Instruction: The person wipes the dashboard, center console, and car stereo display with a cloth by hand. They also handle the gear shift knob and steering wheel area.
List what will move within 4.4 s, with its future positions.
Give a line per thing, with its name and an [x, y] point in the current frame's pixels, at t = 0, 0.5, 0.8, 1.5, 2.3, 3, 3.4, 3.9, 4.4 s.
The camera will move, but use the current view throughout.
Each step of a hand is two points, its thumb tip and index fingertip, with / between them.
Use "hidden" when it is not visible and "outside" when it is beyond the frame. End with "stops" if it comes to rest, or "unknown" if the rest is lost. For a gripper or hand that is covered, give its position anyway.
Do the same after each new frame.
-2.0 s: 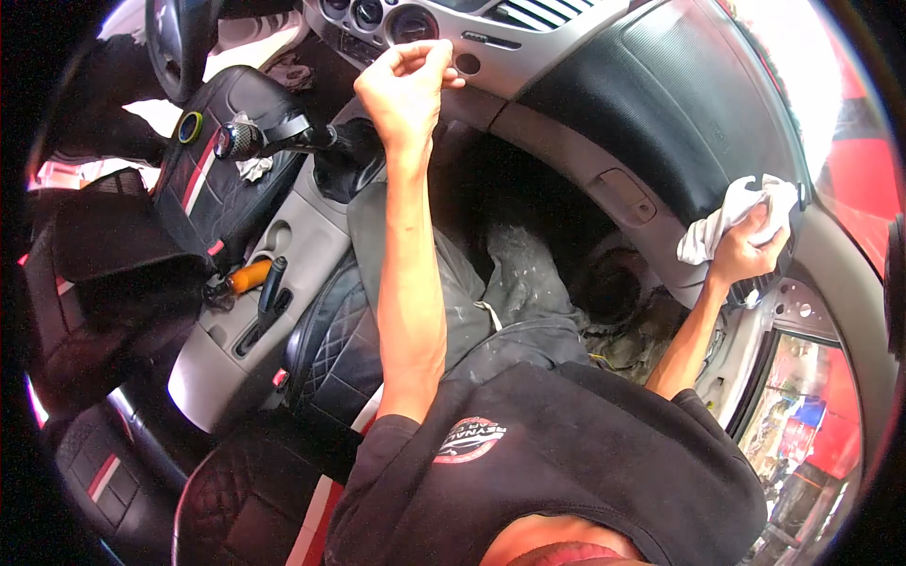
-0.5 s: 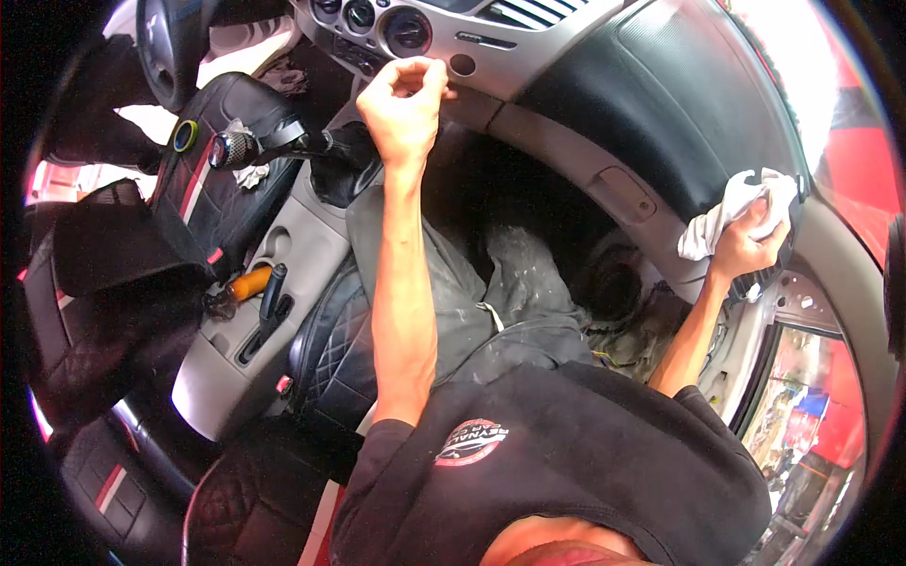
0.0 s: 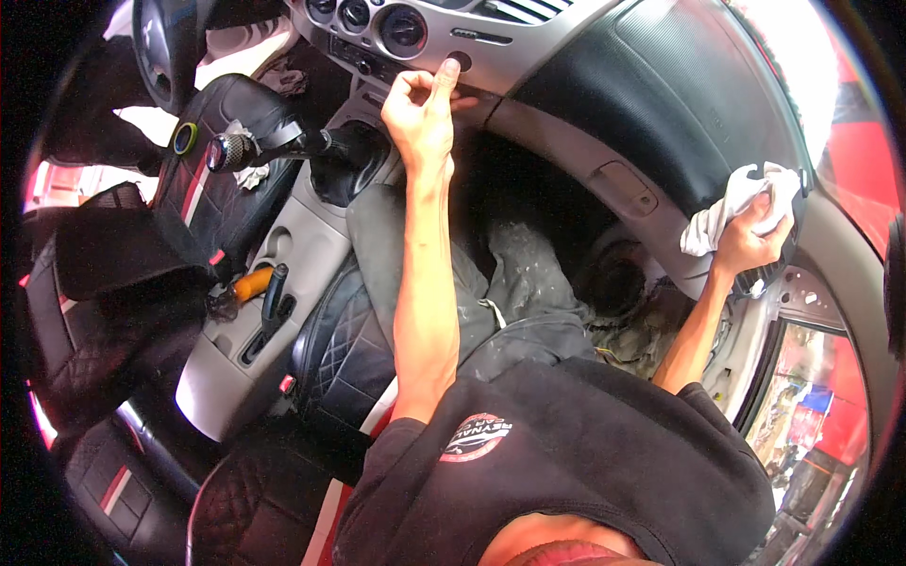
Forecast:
left hand: [452, 63]/[441, 81] [461, 57]/[437, 84] [398, 69]/[408, 71] [504, 11]/outside outside outside stops

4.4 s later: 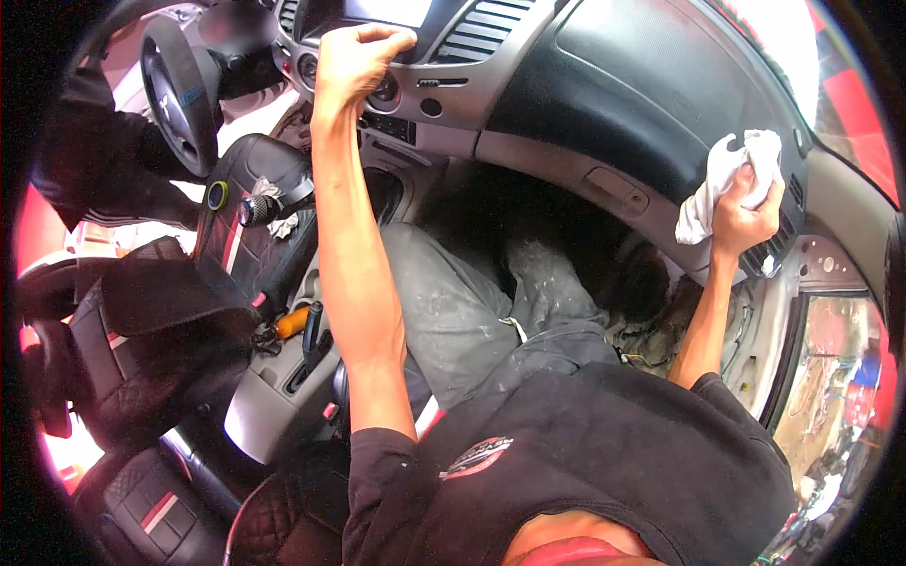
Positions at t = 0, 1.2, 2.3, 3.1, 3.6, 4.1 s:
left hand: [411, 40]/[407, 36] [408, 38]/[405, 38] [414, 54]/[407, 56] [413, 50]/[409, 51] [418, 43]/[414, 44] [406, 39]/[404, 39]

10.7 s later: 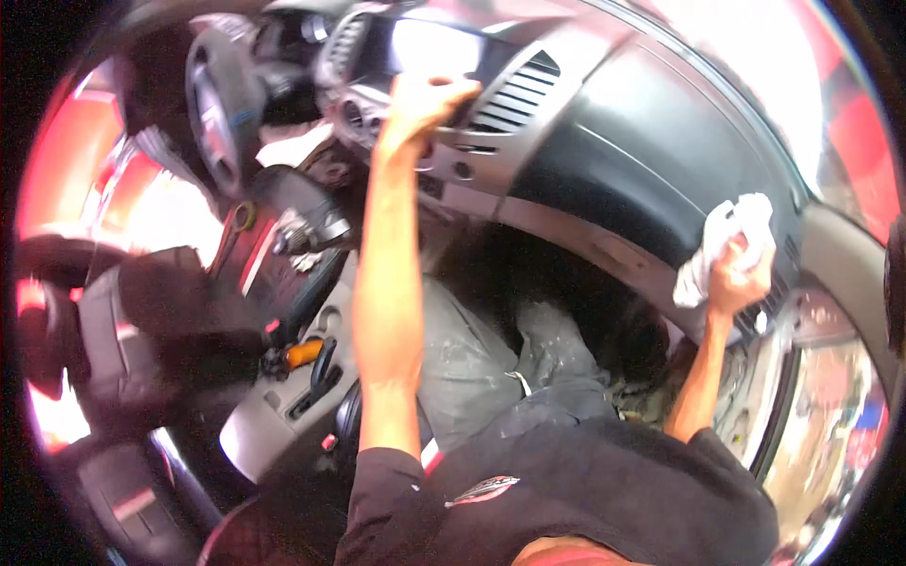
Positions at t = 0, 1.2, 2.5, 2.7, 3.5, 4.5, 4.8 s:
white cleaning cloth: [723, 239] [734, 230] [719, 238] [705, 229] [521, 116] [425, 101] [504, 91]
left hand: [473, 87]/[465, 91] [520, 85]/[506, 83] [440, 73]/[439, 70] [419, 157]/[438, 180] [439, 307]/[437, 324] [397, 375]/[390, 376] [400, 369]/[394, 371]
right hand: [743, 239]/[757, 229] [751, 223]/[758, 226] [730, 233]/[739, 230] [722, 209]/[726, 209] [511, 80]/[527, 61] [392, 64]/[402, 55] [454, 60]/[443, 44]

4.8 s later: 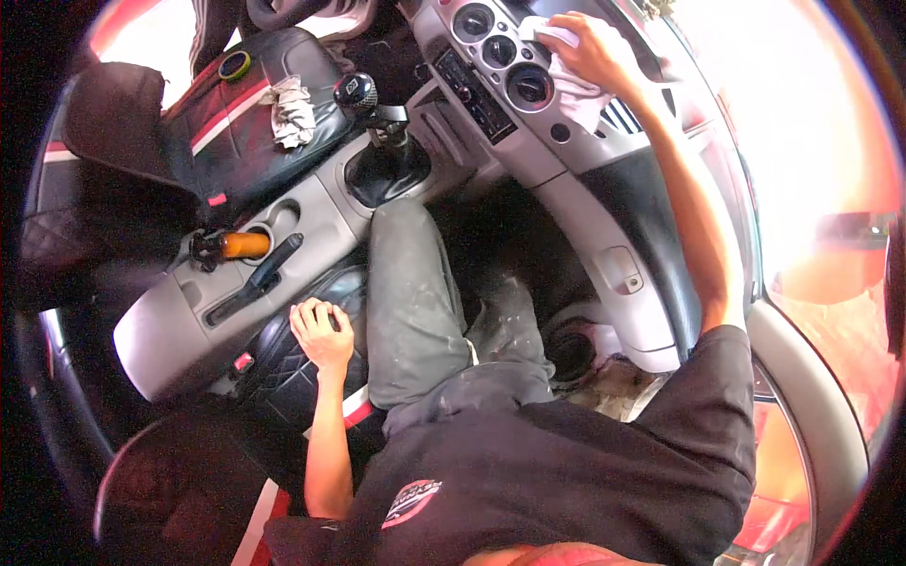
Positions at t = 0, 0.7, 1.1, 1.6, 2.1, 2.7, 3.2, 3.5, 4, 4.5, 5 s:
white cleaning cloth: [572, 82] [574, 218] [490, 244] [371, 101] [429, 73] [368, 57] [420, 44] [417, 49] [367, 85] [426, 48] [443, 95]
left hand: [333, 309]/[327, 310] [344, 296]/[341, 296] [476, 208]/[464, 172] [425, 46]/[424, 35] [438, 39]/[431, 34] [446, 18]/[442, 9] [443, 11]/[433, 4] [439, 9]/[431, 1] [425, 26]/[420, 17] outside [449, 39]/[449, 36]
right hand: [547, 33]/[547, 14] [534, 138]/[536, 134] [524, 248]/[517, 218] [691, 293]/[706, 287] stops

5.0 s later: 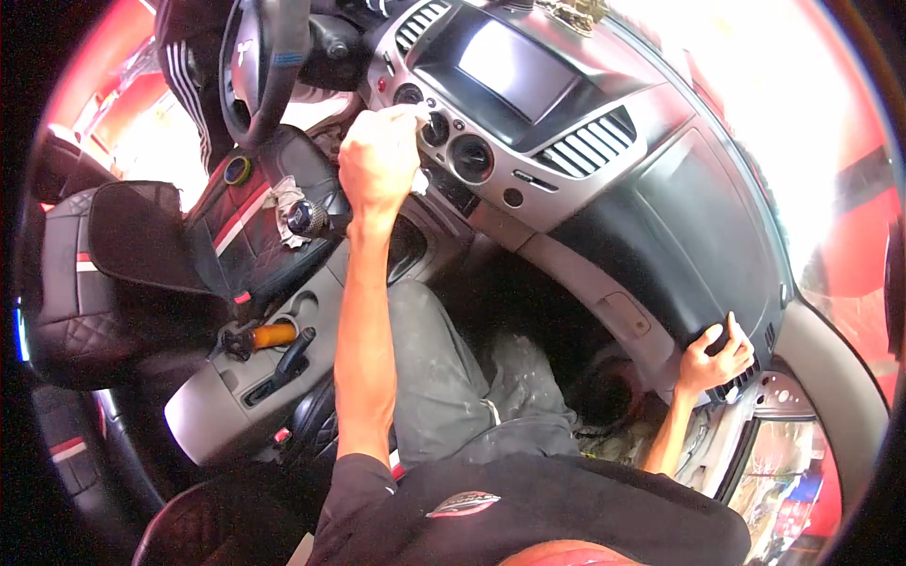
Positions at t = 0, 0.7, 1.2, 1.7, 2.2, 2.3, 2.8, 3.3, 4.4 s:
white cleaning cloth: [418, 175] [418, 163] [433, 169] [414, 205] [441, 217] [443, 201] [451, 166] [611, 280] [357, 381]
left hand: [407, 119]/[409, 114] [412, 121]/[414, 118] [433, 130]/[433, 126] [420, 149]/[415, 143] [449, 166]/[444, 163] [450, 156]/[448, 148] [440, 132]/[445, 119] [603, 285]/[609, 277] [345, 365]/[339, 351]

